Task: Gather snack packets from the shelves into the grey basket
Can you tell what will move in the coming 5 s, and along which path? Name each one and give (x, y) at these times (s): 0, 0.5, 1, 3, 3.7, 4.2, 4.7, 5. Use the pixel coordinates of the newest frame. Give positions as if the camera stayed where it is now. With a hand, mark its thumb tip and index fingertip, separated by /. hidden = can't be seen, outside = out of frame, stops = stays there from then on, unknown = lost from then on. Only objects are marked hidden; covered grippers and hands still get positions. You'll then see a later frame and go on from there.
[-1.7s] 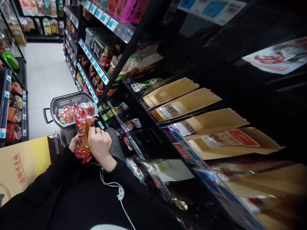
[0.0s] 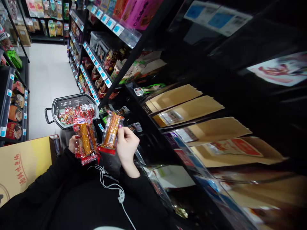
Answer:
red-edged orange snack packet: (111, 132) (134, 140) (121, 138) hidden hidden hidden hidden hidden
red-edged orange snack packet: hidden hidden hidden hidden (131, 139) (117, 130) (89, 111) hidden
left hand: (80, 136)/(88, 134) (78, 136)/(89, 135) (78, 135)/(87, 132) (84, 136)/(91, 128) (81, 137)/(90, 133) (81, 137)/(88, 131) (84, 142)/(93, 133) (87, 137)/(88, 130)
right hand: (120, 126)/(117, 135) (125, 125)/(123, 135) (132, 129)/(128, 138) unknown

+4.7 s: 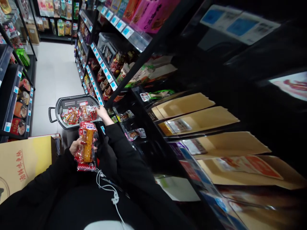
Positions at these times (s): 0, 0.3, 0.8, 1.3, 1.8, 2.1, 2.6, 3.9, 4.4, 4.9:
bunch of red-edged orange snack packets: (87, 146) (88, 142) (86, 140) (87, 144) (88, 143) (87, 144) (89, 146) (85, 140) (86, 140) (88, 142)
red-edged orange snack packet: hidden (92, 143) (95, 141) (122, 134) (116, 134) (114, 133) (90, 114) hidden hidden hidden
red-edged orange snack packet: hidden hidden hidden hidden hidden hidden hidden (117, 134) (117, 133) (95, 119)
left hand: (85, 145)/(94, 137) (88, 139)/(90, 132) (88, 136)/(87, 132) (87, 136)/(89, 131) (88, 136)/(90, 130) (87, 136)/(90, 130) (89, 139)/(91, 133) (88, 135)/(87, 131) (89, 136)/(88, 131) (91, 139)/(93, 135)
right hand: (95, 109)/(94, 109) (93, 128)/(94, 130) (93, 140)/(93, 137) (123, 132)/(115, 137) (115, 137)/(111, 132) (111, 136)/(117, 131) (90, 119)/(92, 119) (117, 130)/(110, 131) (116, 132)/(116, 127) (95, 124)/(97, 122)

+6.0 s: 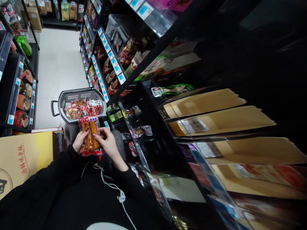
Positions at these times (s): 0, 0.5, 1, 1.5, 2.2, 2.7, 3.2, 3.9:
red-edged orange snack packet: (94, 135) (109, 134) (133, 136) (117, 133) (95, 108) hidden hidden hidden
red-edged orange snack packet: hidden hidden hidden hidden hidden (93, 135) (101, 134) (113, 132)
right hand: (94, 134)/(96, 132) (113, 128)/(110, 131) (123, 126)/(122, 136) (125, 127)/(122, 133) (99, 105)/(98, 108) (96, 130)/(96, 133) unknown

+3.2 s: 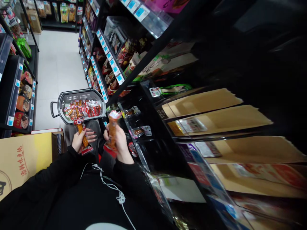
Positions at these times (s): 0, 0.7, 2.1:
red-edged orange snack packet: (100, 135) (112, 133) hidden
red-edged orange snack packet: (83, 137) (84, 137) (100, 126)

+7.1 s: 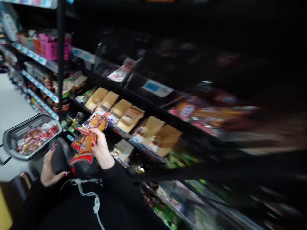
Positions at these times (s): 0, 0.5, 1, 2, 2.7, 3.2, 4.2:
bundle of red and clear snack packets: (89, 137) (60, 152) (74, 139) (50, 163) (47, 167) (46, 167) (49, 167)
red-edged orange snack packet: hidden hidden hidden (53, 159) (61, 152) (77, 144) (74, 149)
left hand: (66, 169)/(55, 149) (58, 168)/(61, 159) (53, 165)/(53, 163) (44, 156)/(52, 150) (43, 157)/(51, 152) (43, 157)/(51, 150) (44, 158)/(52, 148)
right hand: (91, 128)/(90, 127) (60, 149)/(62, 149) (73, 140)/(73, 138) (49, 162)/(49, 149) (64, 142)/(64, 143) (69, 137)/(70, 138) (73, 140)/(73, 142)

